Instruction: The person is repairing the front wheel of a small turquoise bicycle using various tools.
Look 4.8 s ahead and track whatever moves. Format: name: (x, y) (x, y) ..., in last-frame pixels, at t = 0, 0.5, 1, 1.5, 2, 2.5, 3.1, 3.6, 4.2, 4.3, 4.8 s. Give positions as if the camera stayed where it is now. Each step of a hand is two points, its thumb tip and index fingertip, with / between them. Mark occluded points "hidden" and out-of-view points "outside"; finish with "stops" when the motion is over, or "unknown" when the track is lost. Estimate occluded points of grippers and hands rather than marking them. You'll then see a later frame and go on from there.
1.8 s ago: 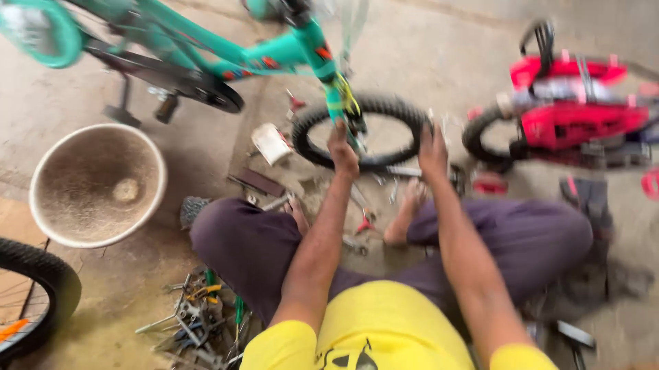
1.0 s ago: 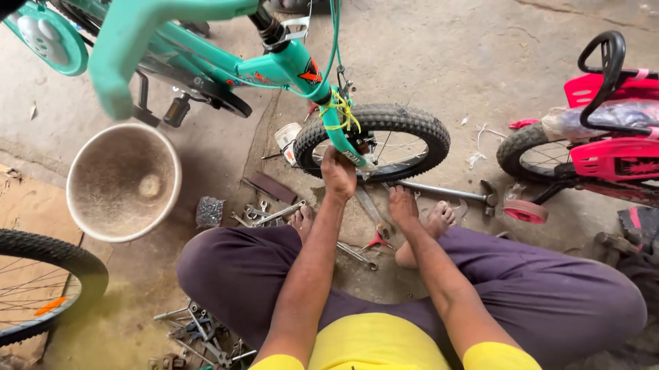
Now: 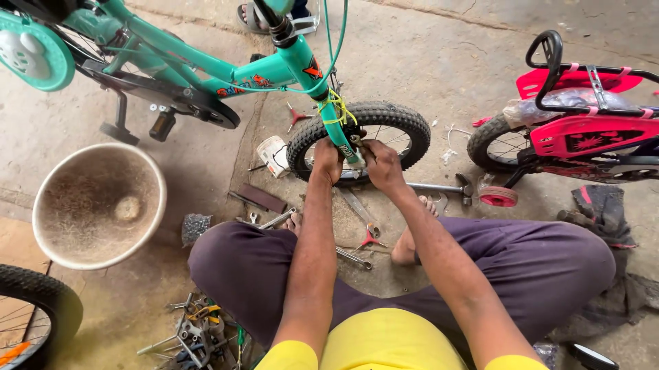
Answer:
small turquoise bicycle: (233, 78) (234, 79) (231, 68) (220, 65) (227, 74) (222, 76) (226, 73) stops
small silver wrench: (364, 147) (365, 134) (364, 148) (362, 159) (361, 138) (364, 134) (366, 126) (367, 142) (366, 145) (363, 141) (357, 133)
left hand: (339, 134)/(352, 130) (341, 139)/(354, 135) (334, 129)/(345, 127) (321, 125)/(334, 117) (331, 129)/(344, 121) (331, 128)/(343, 123) (335, 126)/(347, 121) (335, 128)/(345, 121) (336, 129)/(349, 122) (336, 129)/(347, 123) (337, 131)/(345, 128)
right hand: (366, 149)/(363, 143) (379, 143)/(374, 140) (354, 136)/(354, 142) (371, 162)/(369, 158) (373, 147)/(370, 147) (367, 141)/(365, 136) (374, 132)/(370, 124) (376, 145)/(374, 139) (375, 146)/(372, 140) (372, 140)/(368, 136) (367, 138)/(368, 139)

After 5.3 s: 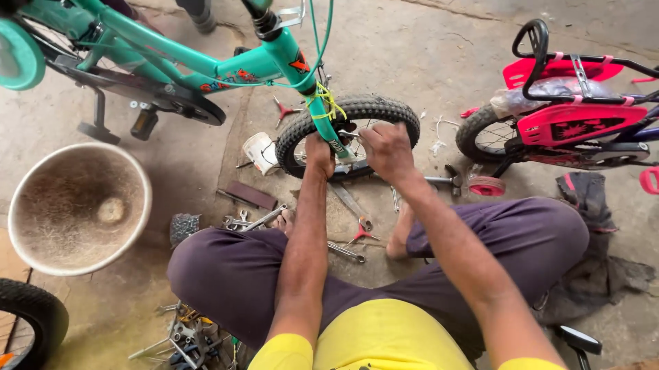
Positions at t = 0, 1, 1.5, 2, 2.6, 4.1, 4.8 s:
small turquoise bicycle: (216, 72) (214, 81) (215, 81) (215, 83) (215, 83) (230, 81) (226, 75)
small silver wrench: (351, 135) (357, 140) (350, 134) (351, 146) (346, 134) (350, 148) (348, 147)
left hand: (330, 130)/(341, 126) (328, 133)/(337, 129) (328, 136)/(336, 135) (326, 140)/(333, 138) (325, 136)/(336, 133) (310, 116)/(308, 102) (317, 113)/(308, 106)
right hand: (363, 139)/(364, 140) (357, 139)/(360, 138) (362, 132)/(365, 135) (353, 145)/(355, 145) (364, 130)/(365, 135) (353, 149)/(344, 156) (329, 159)/(332, 160)

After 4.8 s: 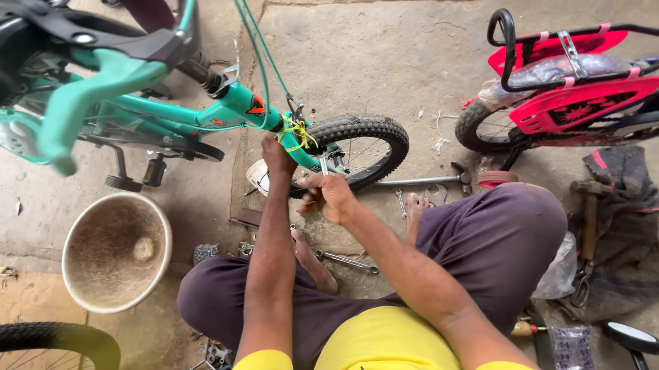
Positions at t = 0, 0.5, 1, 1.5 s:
small turquoise bicycle: (204, 118) (216, 114) (211, 122) (206, 149)
small silver wrench: (323, 168) (331, 170) (362, 155) (363, 105)
left hand: (296, 136)/(286, 131) (306, 130)/(296, 125) (176, 137)/(182, 137) outside
right hand: (305, 182)/(309, 183) (310, 171)/(316, 174) (354, 159)/(348, 173) (373, 122)/(369, 122)

